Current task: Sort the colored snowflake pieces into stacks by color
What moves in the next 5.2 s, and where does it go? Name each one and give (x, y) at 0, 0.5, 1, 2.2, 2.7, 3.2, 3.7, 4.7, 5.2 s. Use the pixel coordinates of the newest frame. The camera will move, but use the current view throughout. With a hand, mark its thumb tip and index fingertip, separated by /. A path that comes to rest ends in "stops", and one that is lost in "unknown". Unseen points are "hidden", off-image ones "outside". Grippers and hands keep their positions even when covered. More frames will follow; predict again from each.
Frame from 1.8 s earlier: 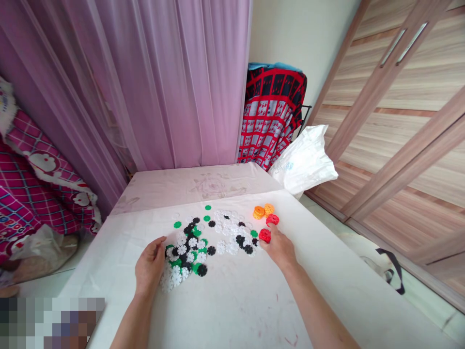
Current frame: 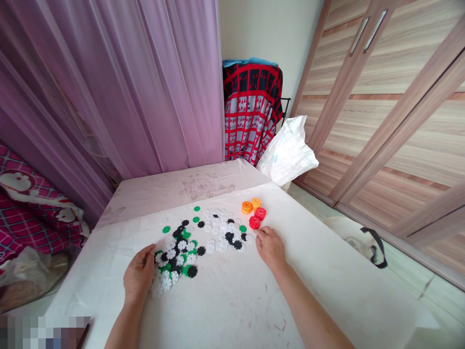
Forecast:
pile of mixed snowflake pieces: (177, 256) (177, 256) (177, 256) (177, 256) (177, 256) (191, 249) (197, 243) (198, 233) (198, 231)
left hand: (150, 252)/(154, 247) (150, 252)/(154, 248) (149, 252)/(154, 247) (150, 252)/(154, 247) (151, 252)/(154, 247) (162, 252)/(160, 243) (184, 250)/(179, 235) (200, 263)/(182, 243) (198, 264)/(190, 245)
right hand: (260, 237)/(254, 232) (255, 231)/(250, 228) (257, 231)/(250, 228) (256, 228)/(252, 227) (256, 229)/(251, 225) (238, 238)/(238, 225) (221, 241)/(218, 232) (218, 258)/(220, 237) (224, 233)/(221, 230)

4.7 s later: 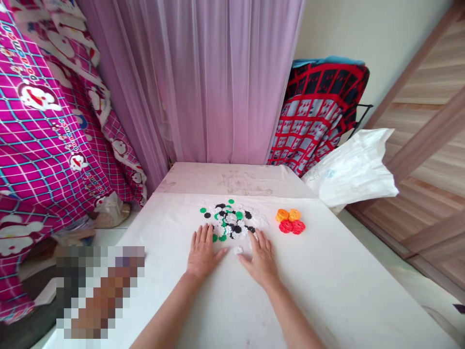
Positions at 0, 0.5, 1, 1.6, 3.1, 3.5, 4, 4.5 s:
left hand: (225, 249)/(214, 226) (223, 248)/(219, 230) (206, 241)/(215, 238) (224, 251)/(227, 241) (198, 238)/(202, 231) (194, 235)/(198, 229) stops
right hand: (241, 251)/(248, 233) (253, 231)/(251, 228) (253, 246)/(245, 244) (251, 252)/(244, 252) (256, 243)/(251, 240) (258, 238)/(259, 233) (252, 248)/(251, 244) (250, 249)/(250, 247)

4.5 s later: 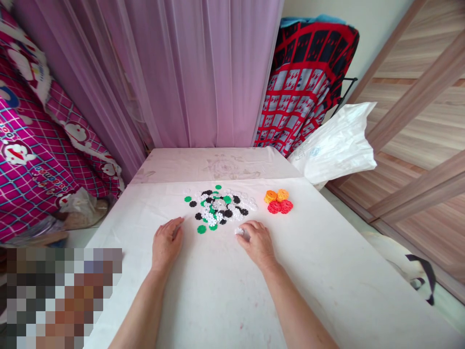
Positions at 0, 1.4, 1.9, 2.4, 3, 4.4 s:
right hand: (239, 234)/(239, 231) (239, 233)/(240, 231) (238, 216)/(238, 208) (237, 213)/(237, 210) (241, 233)/(239, 229) (239, 216)/(239, 210)

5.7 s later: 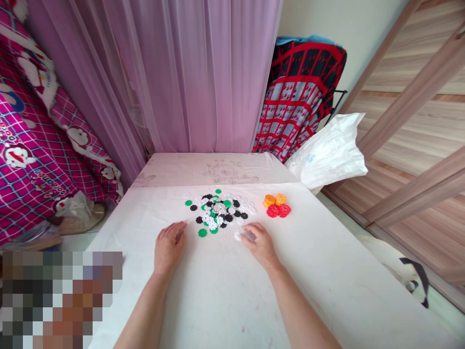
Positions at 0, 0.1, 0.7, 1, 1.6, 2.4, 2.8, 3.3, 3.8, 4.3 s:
right hand: (242, 233)/(241, 229) (242, 236)/(241, 232) (241, 238)/(240, 233) (241, 235)/(240, 231) (240, 225)/(239, 218) (240, 237)/(240, 233) (238, 238)/(237, 229) (238, 238)/(237, 233) (251, 217)/(249, 209) (246, 215)/(239, 212)

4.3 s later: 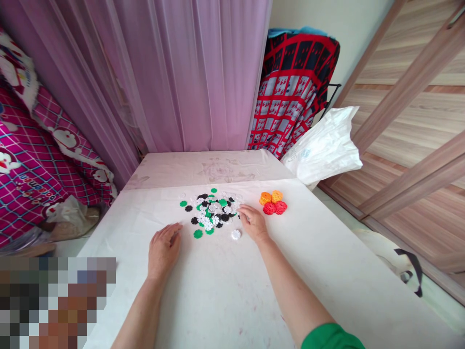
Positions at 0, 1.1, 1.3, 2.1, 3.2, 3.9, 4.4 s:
white snowflake piece: hidden (251, 220) (248, 224) (236, 231) hidden hidden hidden
white snowflake piece: hidden hidden hidden hidden (242, 213) (241, 228) (236, 231)
right hand: (242, 213)/(236, 211) (249, 220)/(249, 218) (246, 226)/(246, 222) (238, 236)/(236, 221) (242, 215)/(243, 212) (241, 230)/(243, 223) (239, 235)/(237, 229)

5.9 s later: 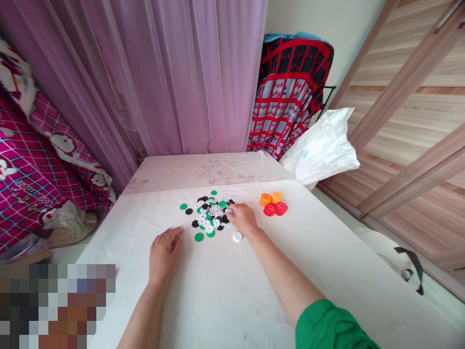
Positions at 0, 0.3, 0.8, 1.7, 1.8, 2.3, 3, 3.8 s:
white snowflake piece: (228, 211) (240, 225) (238, 233) hidden hidden hidden hidden hidden
white snowflake piece: hidden hidden hidden hidden hidden (206, 228) (243, 230) (238, 233)
right hand: (230, 213)/(227, 209) (243, 225)/(240, 222) (242, 237)/(239, 228) (230, 235)/(225, 232) (219, 234)/(216, 231) (205, 232)/(208, 229) (244, 234)/(243, 229) (240, 239)/(239, 233)

